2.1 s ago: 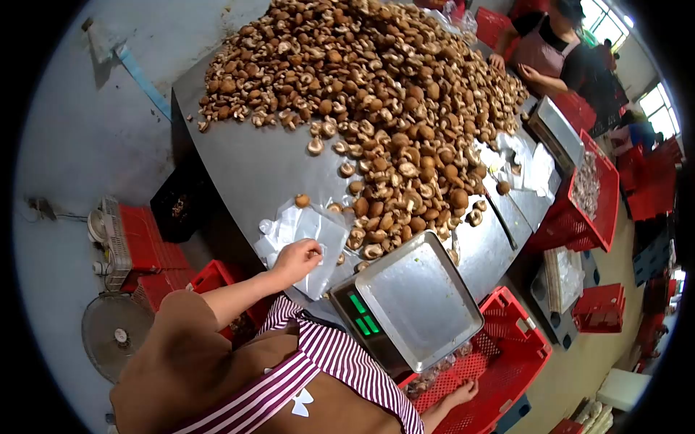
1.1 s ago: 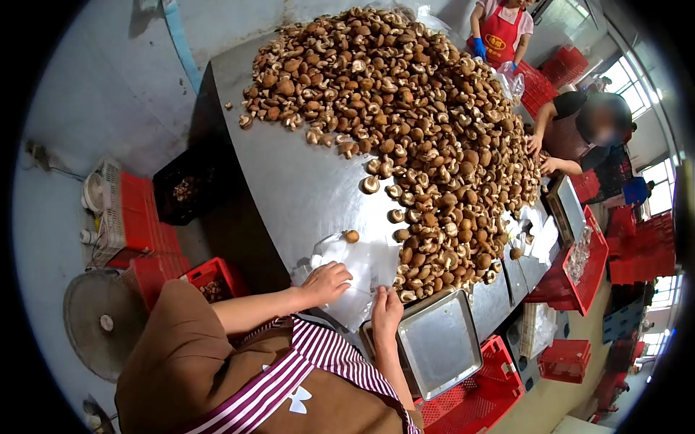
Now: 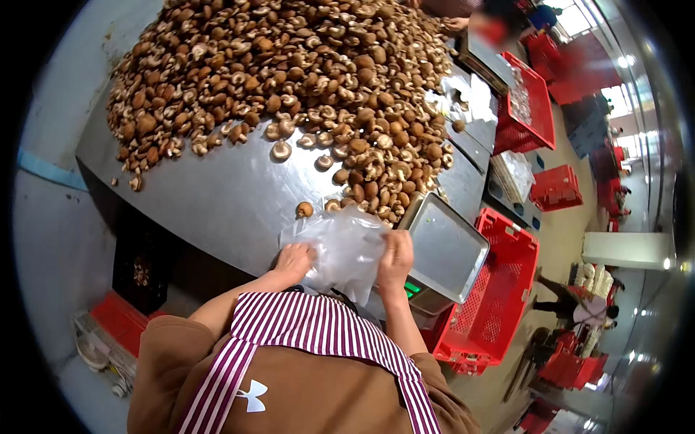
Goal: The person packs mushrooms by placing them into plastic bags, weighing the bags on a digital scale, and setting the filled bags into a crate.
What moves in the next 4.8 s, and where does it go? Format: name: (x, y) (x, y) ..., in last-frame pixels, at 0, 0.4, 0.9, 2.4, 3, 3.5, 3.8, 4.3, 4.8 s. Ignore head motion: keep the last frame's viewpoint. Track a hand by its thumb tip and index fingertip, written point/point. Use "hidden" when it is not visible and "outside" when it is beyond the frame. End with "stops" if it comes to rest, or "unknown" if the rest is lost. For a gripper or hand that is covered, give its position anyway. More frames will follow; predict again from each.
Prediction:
clear plastic bag: (347, 250) (398, 227) (411, 248) (454, 251) (435, 244) (412, 284) (391, 259) (267, 167) (144, 101)
left hand: (314, 265)/(312, 256) (337, 244)/(338, 236) (362, 228)/(368, 239) (429, 253)/(427, 252) (385, 239)/(383, 243) (410, 266)/(414, 259) (366, 249)/(366, 242) (143, 189)/(129, 190) (123, 153)/(111, 153)
right hand: (389, 236)/(387, 238) (451, 250)/(439, 247) (441, 260)/(433, 257) (453, 273)/(456, 265) (468, 253)/(463, 253) (421, 266)/(423, 258) (426, 244)/(421, 233) (258, 145)/(246, 143) (129, 99)/(123, 93)

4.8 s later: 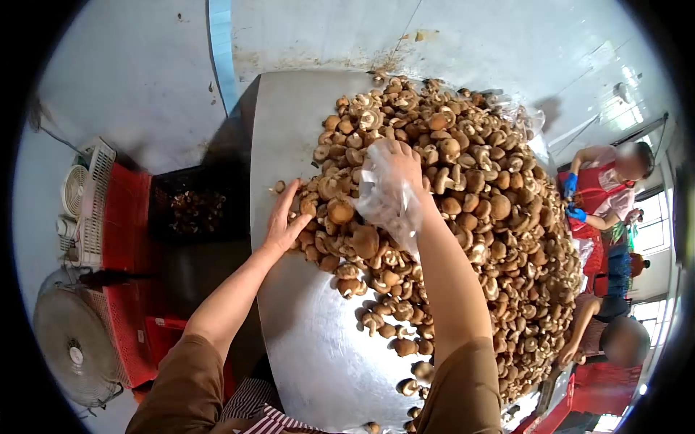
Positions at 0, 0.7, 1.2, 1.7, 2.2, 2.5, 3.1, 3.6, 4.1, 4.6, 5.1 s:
clear plastic bag: (388, 201) (385, 279) (450, 370) (434, 273) (415, 285) (441, 326) (455, 422) outside outside outside outside
left hand: (310, 215)/(297, 182) (365, 275)/(355, 242) (420, 365)/(430, 331) (361, 239)/(353, 209) (418, 306)/(406, 268) (427, 348)/(443, 313) (331, 360)/(339, 340) (360, 403)/(369, 378) (327, 418)/(328, 389) outside/(387, 431) (363, 428)/(372, 409)
right hand: (379, 168)/(381, 146) (392, 217)/(393, 220) (445, 310)/(439, 300) (424, 215)/(418, 197) (418, 246)/(419, 238) (459, 302)/(458, 295) (492, 433)/(491, 422) outside outside outside outside

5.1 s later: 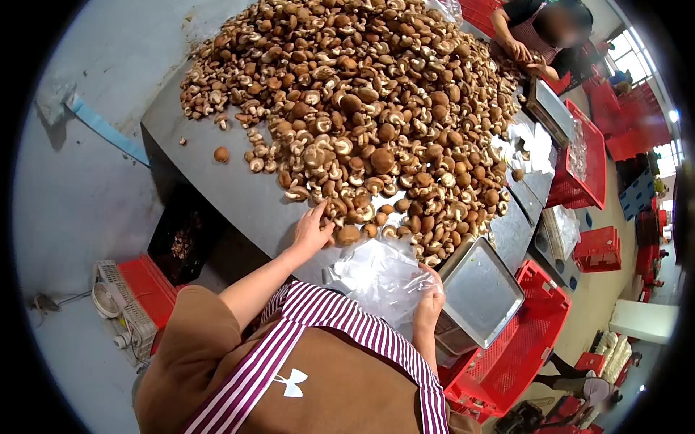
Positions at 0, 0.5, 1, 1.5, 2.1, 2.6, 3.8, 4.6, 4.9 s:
clear plastic bag: (393, 285) (383, 276) (384, 272) (377, 273) stops
handful of brown mushrooms: hidden hidden hidden (379, 77) (376, 226) (380, 240) (388, 198) (386, 181) (386, 180)
left hand: (330, 224)/(323, 203) (369, 95)/(372, 83) (345, 60)/(347, 67) (379, 84)/(376, 73) (370, 218)/(375, 194) (370, 207)/(379, 184) (371, 170)/(368, 165) stops
right hand: (429, 278)/(421, 267) (423, 270)/(415, 261) (425, 252)/(419, 243) (452, 239)/(460, 227) (407, 215)/(378, 209) (403, 227)/(377, 224) (395, 184)/(388, 181) (396, 166)/(389, 163) (397, 166)/(390, 164)

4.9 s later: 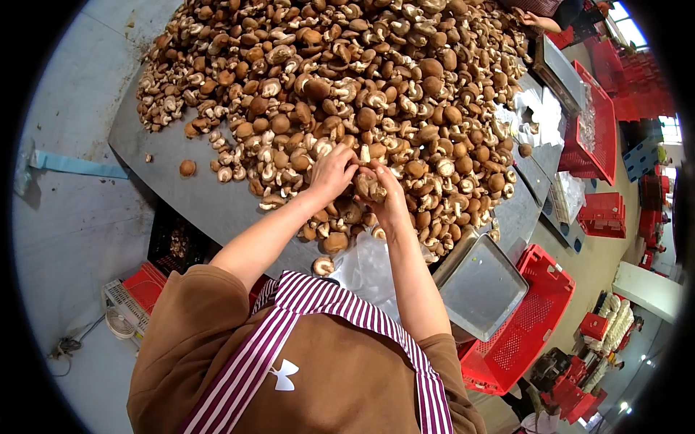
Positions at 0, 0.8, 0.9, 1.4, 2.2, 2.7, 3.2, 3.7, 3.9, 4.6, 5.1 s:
handful of brown mushrooms: (369, 186) (367, 199) (365, 204) (361, 234) (358, 250) (355, 249) (369, 265) (370, 269) (368, 268) (340, 266) (291, 289)
pale mushroom stem piece: hidden hidden hidden hidden hidden hidden (353, 257) (341, 265) (325, 266) (251, 291) (262, 292)
left hand: (355, 166)/(353, 160) (350, 211)/(361, 201) (347, 210)/(358, 197) (339, 234)/(341, 228) (336, 244)/(334, 241) (333, 240)/(331, 235) (343, 259)/(347, 257) (337, 263)/(343, 262) (319, 265)/(326, 264) (247, 290)/(252, 290) (257, 293)/(265, 293)
right hand: (381, 169)/(373, 162) (368, 205)/(375, 187) (368, 209)/(376, 193) (365, 249)/(376, 235) (359, 272)/(372, 261) (359, 271)/(370, 259) (374, 266)/(373, 251) (377, 269)/(369, 248) (376, 266)/(367, 246) (349, 249)/(335, 247) (284, 271)/(280, 274)

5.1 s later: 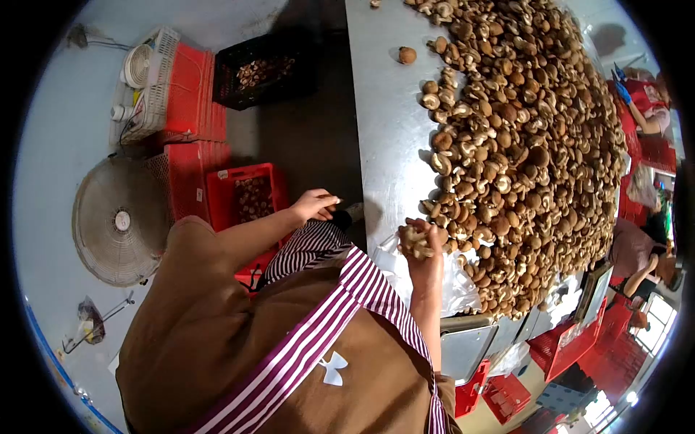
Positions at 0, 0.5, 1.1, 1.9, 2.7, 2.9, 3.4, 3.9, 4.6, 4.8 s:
handful of brown mushrooms: (416, 241) (328, 213) (253, 194) hidden hidden hidden hidden hidden hidden hidden
round brown mushroom: hidden hidden hidden hidden hidden hidden hidden hidden (516, 211) (471, 185)
left hand: (337, 198)/(335, 203) (333, 182)/(343, 203) (260, 195)/(260, 191) (480, 161)/(494, 137) (532, 148)/(544, 138) (517, 142)/(526, 118) (491, 167)/(504, 159) (497, 187)/(505, 186) (522, 219)/(525, 201) (471, 201)/(475, 185)
right hand: (435, 226)/(415, 220) (329, 223)/(342, 191) (389, 230)/(389, 220) (538, 150)/(555, 142) (531, 235)/(538, 232) (551, 189)/(563, 184) (531, 221)/(546, 211) (527, 198)/(531, 195) (521, 213)/(518, 203) (498, 207)/(497, 199)

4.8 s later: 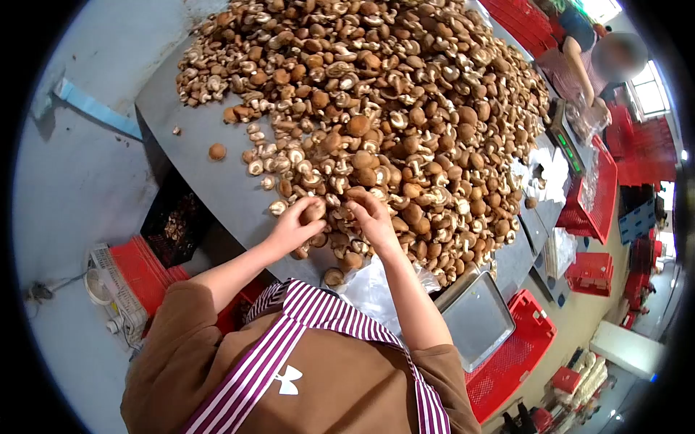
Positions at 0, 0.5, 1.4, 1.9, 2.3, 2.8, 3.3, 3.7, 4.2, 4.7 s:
brown shiitake mushroom: hidden hidden (344, 86) (353, 161) (393, 195) (408, 190) hidden hidden hidden hidden
left hand: (322, 225)/(319, 206) (217, 313)/(213, 305) (345, 92)/(343, 81) (360, 176)/(364, 149) (366, 195)/(371, 181) (389, 197)/(393, 170) (313, 137)/(312, 123) (323, 108)/(299, 89) (331, 119)/(326, 99) (285, 82)/(298, 86)
right hand: (352, 204)/(350, 196) (354, 185)/(352, 178) (372, 206)/(382, 188) (359, 170)/(365, 158) (402, 188)/(399, 194) (423, 173)/(413, 175) (538, 269)/(542, 257) (517, 291)/(516, 283) (510, 266)/(509, 258) (494, 265)/(493, 257)

